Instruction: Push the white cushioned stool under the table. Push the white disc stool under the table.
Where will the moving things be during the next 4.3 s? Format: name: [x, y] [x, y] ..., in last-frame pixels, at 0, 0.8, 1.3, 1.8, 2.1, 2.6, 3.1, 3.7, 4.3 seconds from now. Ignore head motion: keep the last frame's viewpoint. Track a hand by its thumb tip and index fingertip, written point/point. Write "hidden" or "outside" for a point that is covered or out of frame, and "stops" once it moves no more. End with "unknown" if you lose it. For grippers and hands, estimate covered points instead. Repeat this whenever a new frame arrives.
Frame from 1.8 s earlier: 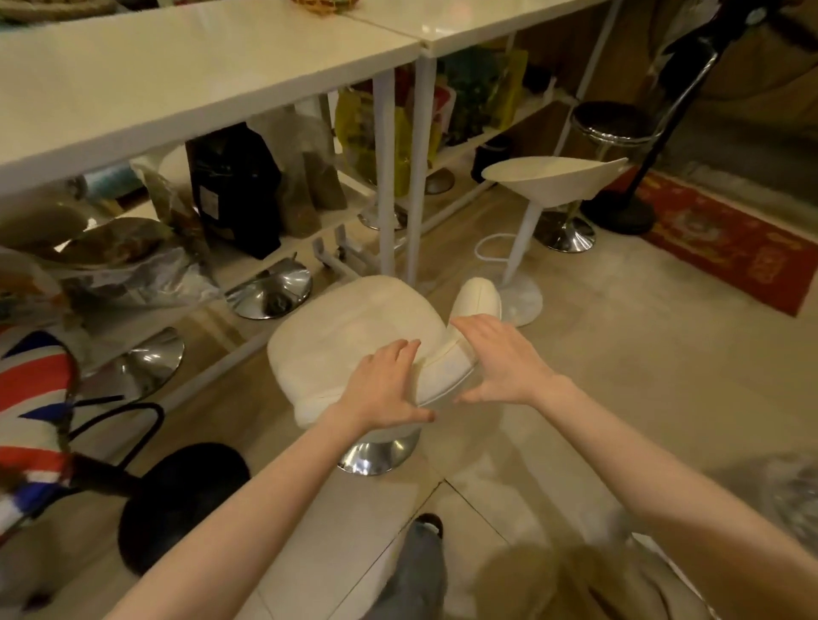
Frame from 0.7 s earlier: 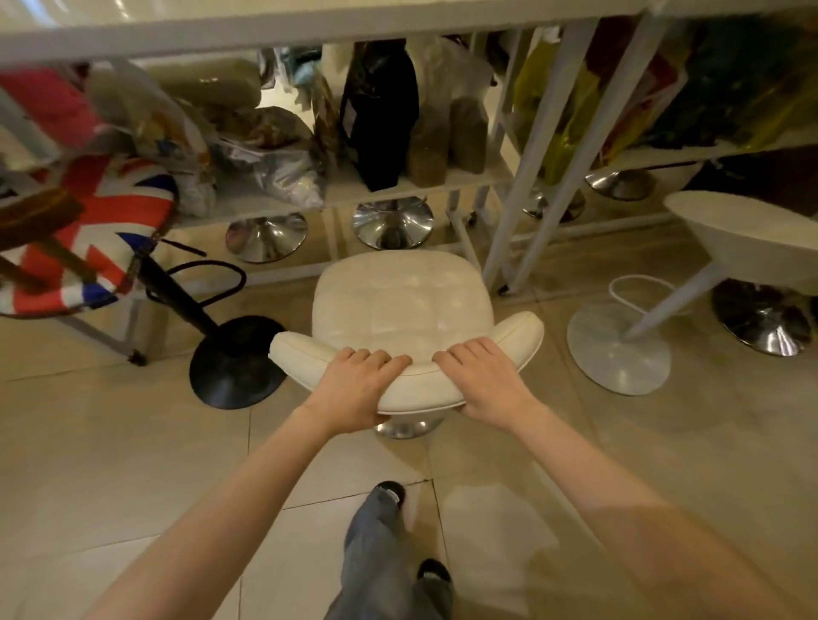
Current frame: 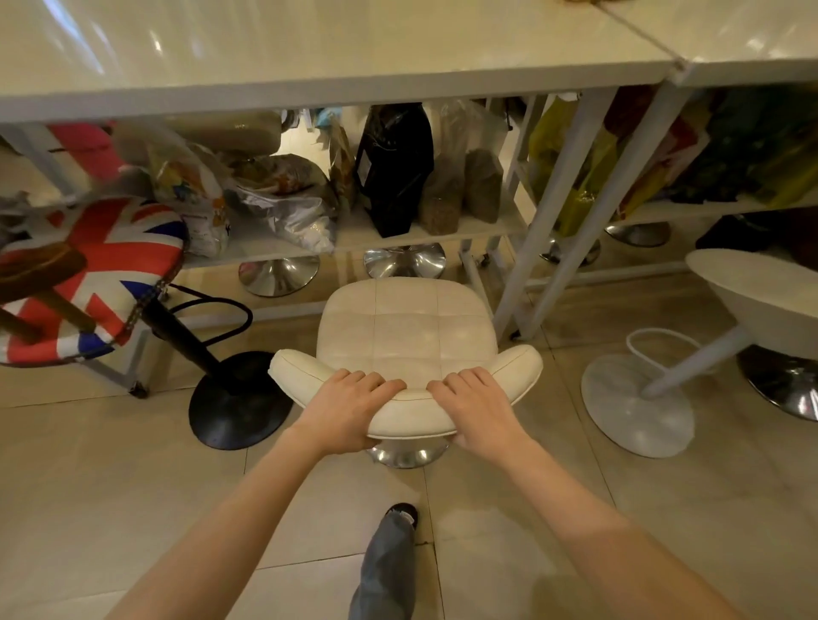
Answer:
white cushioned stool: [406, 350] [401, 299] [404, 301] [405, 300] [403, 300] [403, 296] [463, 285] stops
left hand: [378, 450]/[397, 391] [368, 352]/[387, 302] [382, 352]/[394, 304] [417, 359]/[423, 307] [410, 355]/[417, 306] [421, 346]/[412, 290] [571, 296]/[566, 228] outside outside
right hand: [463, 457]/[442, 402] [436, 360]/[421, 316] [442, 353]/[426, 312] [483, 338]/[456, 304] [473, 342]/[448, 306] [449, 345]/[427, 277] [573, 314]/[589, 237] outside outside

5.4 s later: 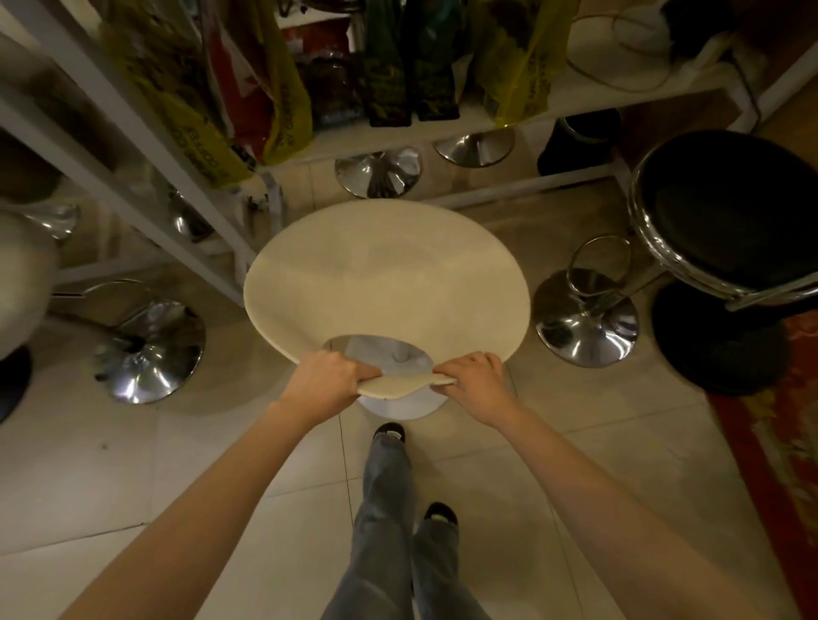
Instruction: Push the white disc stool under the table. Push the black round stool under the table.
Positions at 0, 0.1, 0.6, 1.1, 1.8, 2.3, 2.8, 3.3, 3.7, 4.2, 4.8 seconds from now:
white disc stool: [387, 297] [387, 295] [386, 266] [378, 223] [373, 185] [381, 184] [383, 188] [413, 187] stops
left hand: [347, 398]/[365, 391] [347, 397]/[366, 391] [345, 372]/[365, 359] [343, 305]/[357, 300] [347, 259]/[349, 262] [385, 248]/[383, 262] [399, 245]/[399, 260] [441, 243]/[414, 171] [621, 199]/[621, 88] outside outside
right hand: [430, 380]/[429, 367] [432, 379]/[430, 367] [432, 340]/[430, 331] [417, 286]/[421, 292] [415, 252]/[418, 252] [442, 242]/[437, 239] [446, 236]/[442, 233] [477, 233]/[474, 167] [625, 191]/[671, 95] outside outside

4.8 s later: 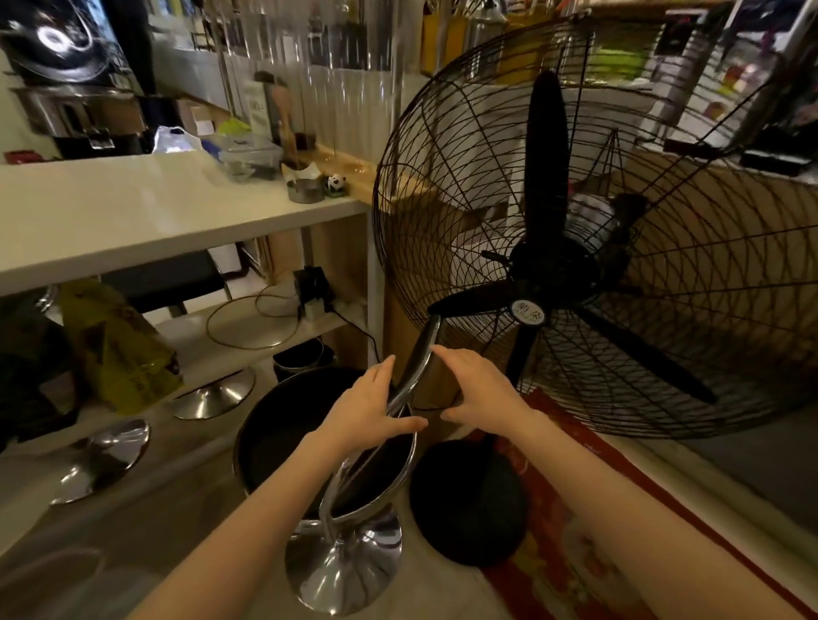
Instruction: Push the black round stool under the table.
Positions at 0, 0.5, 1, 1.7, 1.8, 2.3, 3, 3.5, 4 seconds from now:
black round stool with chrome frame: [322, 444] [324, 446] [323, 446] [297, 432] [293, 427] [261, 407] [255, 401] stops
left hand: [430, 419]/[394, 348] [431, 403]/[395, 357] [383, 405]/[381, 394] [323, 391]/[319, 388] [316, 382]/[312, 380] [262, 353]/[258, 349] [239, 351]/[232, 342] [222, 357]/[219, 346] [225, 361]/[219, 350]
right hand: [437, 415]/[430, 340] [424, 376]/[403, 339] [408, 379]/[398, 369] [367, 372]/[366, 360] [364, 372]/[362, 357] [306, 342]/[305, 330] [280, 339]/[278, 328] [266, 343]/[264, 331] [267, 346]/[261, 328]

